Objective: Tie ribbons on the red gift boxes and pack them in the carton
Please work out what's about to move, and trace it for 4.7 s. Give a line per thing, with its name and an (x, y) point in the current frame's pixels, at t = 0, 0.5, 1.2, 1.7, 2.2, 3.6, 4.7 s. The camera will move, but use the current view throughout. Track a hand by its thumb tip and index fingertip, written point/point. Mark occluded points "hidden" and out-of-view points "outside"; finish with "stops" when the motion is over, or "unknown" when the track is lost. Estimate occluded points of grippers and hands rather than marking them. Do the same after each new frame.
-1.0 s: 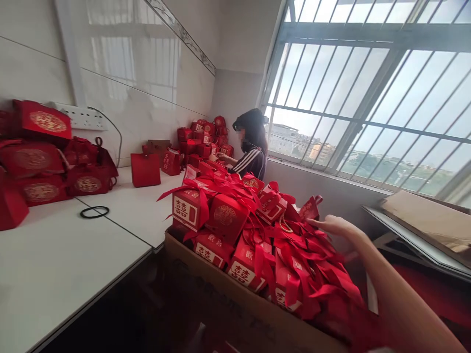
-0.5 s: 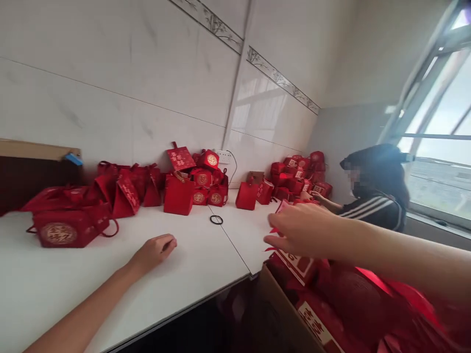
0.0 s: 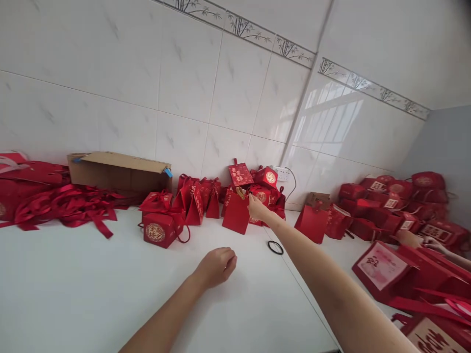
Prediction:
red gift box with window and gold tab: (236, 211) (237, 255) (231, 284) (235, 274) (227, 283) (227, 282) (242, 246)
left hand: (231, 258)/(231, 268) (214, 229)/(215, 228) (248, 255)/(240, 247) (242, 245)/(239, 247) (242, 244)/(250, 239) (242, 241)/(239, 230) (240, 247)/(237, 231)
right hand: (243, 209)/(244, 202) (256, 223)/(252, 223) (255, 236)/(251, 239) (257, 234)/(257, 236) (256, 243)/(250, 241) (251, 242)/(251, 247) (273, 229)/(271, 225)

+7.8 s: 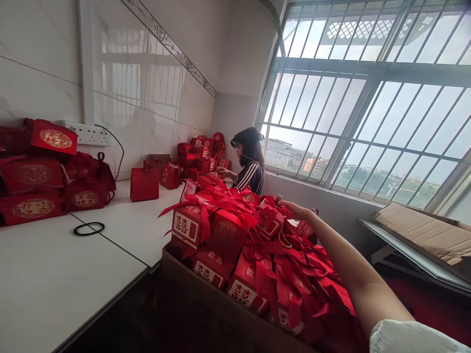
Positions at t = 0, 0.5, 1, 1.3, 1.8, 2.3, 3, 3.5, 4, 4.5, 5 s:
right hand: (274, 202)/(273, 206) (274, 154)/(272, 162) outside unknown

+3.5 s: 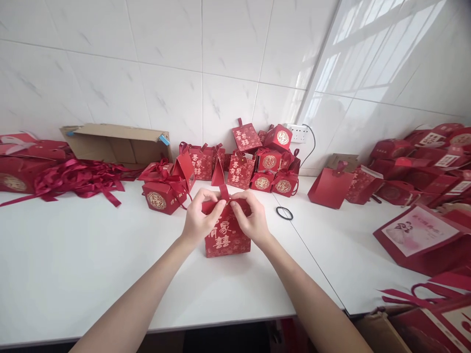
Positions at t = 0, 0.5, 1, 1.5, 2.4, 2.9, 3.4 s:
red floral gift box with gold characters: (227, 230) (227, 231) (227, 232) (227, 230) (236, 209) (241, 215) (232, 200)
left hand: (223, 201)/(218, 204) (221, 208)/(232, 198) (225, 204)/(230, 199) (226, 204)/(219, 198) (228, 213)/(220, 193) (232, 220)/(228, 194) (218, 196)/(211, 192)
right hand: (234, 202)/(230, 201) (239, 204)/(231, 205) (234, 203)/(232, 204) (235, 201)/(234, 205) (249, 193)/(248, 193) unknown

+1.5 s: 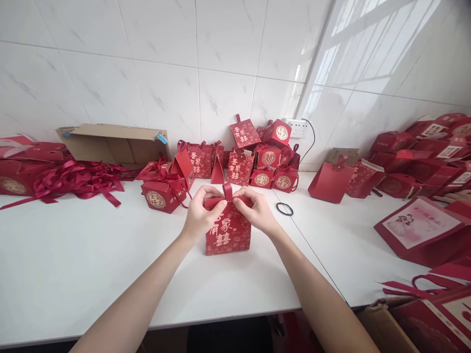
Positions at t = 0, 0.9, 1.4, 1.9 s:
red floral gift box with gold characters: (227, 227) (236, 206) (241, 212) (231, 197)
left hand: (225, 201)/(218, 196) (228, 210)/(219, 191) (231, 217)/(226, 192) (217, 193)/(209, 190)
right hand: (234, 198)/(233, 202) (249, 189)/(247, 190) unknown

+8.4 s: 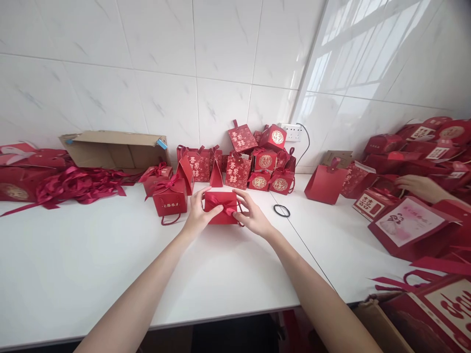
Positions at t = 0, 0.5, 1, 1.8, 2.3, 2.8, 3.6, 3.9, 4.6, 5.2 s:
left hand: (221, 204)/(209, 189) (221, 204)/(207, 193) (218, 204)/(204, 197) (218, 203)/(205, 198) (212, 200)/(202, 199) (211, 202)/(212, 190) (229, 211)/(214, 196) (229, 210)/(213, 196) (231, 211)/(215, 197) (218, 200)/(214, 197)
right hand: (233, 210)/(232, 189) (233, 209)/(232, 197) (202, 226)/(203, 242) (228, 205)/(218, 217) (224, 205)/(224, 213) (200, 235)/(211, 247) (206, 243)/(218, 252) (203, 253)/(212, 264) (233, 199)/(245, 218) (233, 204)/(240, 214)

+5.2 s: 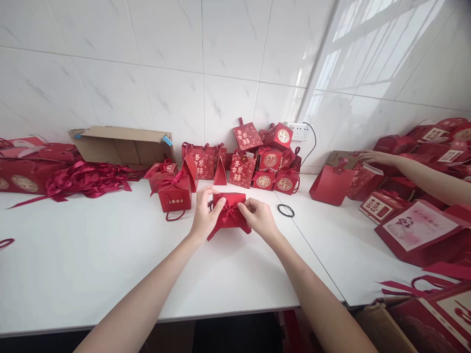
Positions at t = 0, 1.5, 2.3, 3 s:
red hexagonal gift box with ribbon bow: (230, 212) (230, 204) (234, 206) (238, 199)
left hand: (223, 199)/(219, 196) (212, 201)/(212, 209) (216, 200)/(214, 207) (197, 193)/(203, 201)
right hand: (238, 204)/(245, 214) (244, 195)/(247, 205) (232, 228)/(245, 184) (244, 205)/(253, 185)

